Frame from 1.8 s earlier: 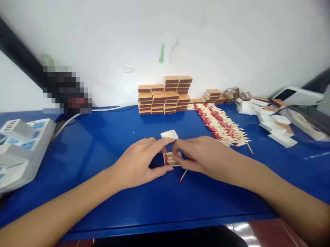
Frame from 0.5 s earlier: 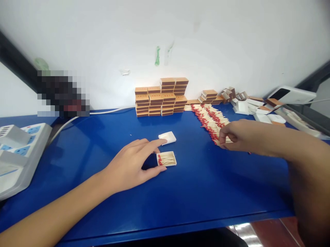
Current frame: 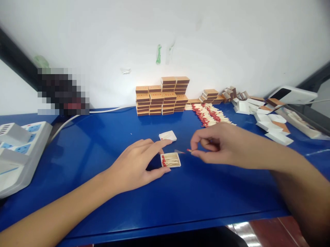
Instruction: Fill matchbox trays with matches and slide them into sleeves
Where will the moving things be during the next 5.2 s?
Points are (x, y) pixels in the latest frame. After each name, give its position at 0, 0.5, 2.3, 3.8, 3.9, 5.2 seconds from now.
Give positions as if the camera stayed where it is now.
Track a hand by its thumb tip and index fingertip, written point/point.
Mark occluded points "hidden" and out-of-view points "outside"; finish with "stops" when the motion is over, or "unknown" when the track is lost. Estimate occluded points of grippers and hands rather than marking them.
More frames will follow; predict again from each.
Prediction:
small bunch of red-tipped matches: (189, 151) (172, 142) hidden hidden hidden hidden
right hand: (195, 154)/(198, 154) (182, 146)/(183, 147) (219, 143)/(227, 144) unknown

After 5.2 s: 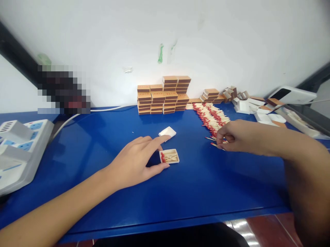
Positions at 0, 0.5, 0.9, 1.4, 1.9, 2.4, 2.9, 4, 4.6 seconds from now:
left hand: (166, 163)/(171, 137) (171, 165)/(175, 138) (168, 164)/(172, 144) (168, 165)/(167, 157) (167, 164)/(170, 146) stops

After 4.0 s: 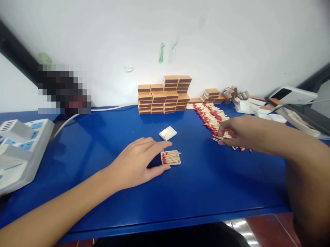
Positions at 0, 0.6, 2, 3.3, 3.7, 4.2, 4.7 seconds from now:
small bunch of red-tipped matches: (218, 139) (217, 140) hidden (173, 155) (172, 154) hidden hidden
small bunch of red-tipped matches: hidden hidden hidden hidden hidden (204, 133) (220, 146)
left hand: (168, 164)/(171, 145) (168, 165)/(172, 145) (168, 164)/(172, 140) stops

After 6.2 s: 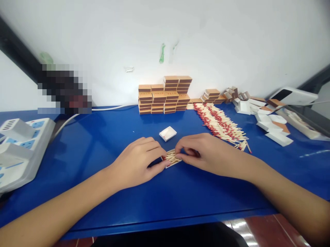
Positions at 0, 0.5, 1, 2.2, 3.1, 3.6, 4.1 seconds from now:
left hand: (169, 161)/(167, 159) (167, 157)/(167, 159) (170, 156)/(168, 159) (164, 155)/(166, 157) (172, 164)/(172, 157) stops
right hand: (179, 154)/(181, 158) (181, 154)/(184, 160) (179, 156)/(184, 160) (176, 157)/(179, 161) (234, 137)/(249, 135) unknown

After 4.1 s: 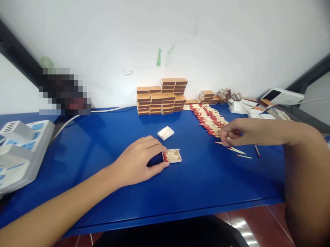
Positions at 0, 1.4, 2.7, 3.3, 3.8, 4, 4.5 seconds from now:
small bunch of red-tipped matches: hidden (196, 138) (193, 137) (173, 151) (172, 152) hidden hidden
red-tipped match: hidden (196, 139) (194, 151) stops
left hand: (169, 163)/(169, 155) (167, 162)/(171, 146) (167, 162)/(172, 142) stops

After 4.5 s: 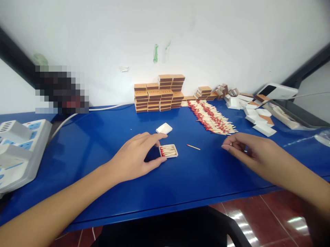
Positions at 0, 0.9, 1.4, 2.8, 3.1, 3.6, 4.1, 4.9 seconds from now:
red-tipped match: hidden (231, 144) (192, 144) hidden hidden hidden hidden hidden
red-tipped match: hidden hidden hidden (228, 144) (215, 141) (166, 149) (167, 149) hidden
left hand: (163, 157)/(167, 137) (162, 154)/(165, 135) (163, 155)/(166, 136) (164, 158)/(166, 152) (164, 158)/(167, 145) (163, 159)/(167, 139) (164, 160)/(164, 155) (164, 160)/(163, 155)
right hand: (222, 146)/(226, 148) (238, 147)/(244, 152) (197, 141)/(199, 147) (234, 144)/(235, 146) (220, 142)/(220, 144) (172, 146)/(173, 148) (175, 148)/(176, 152) (174, 147)/(172, 152)

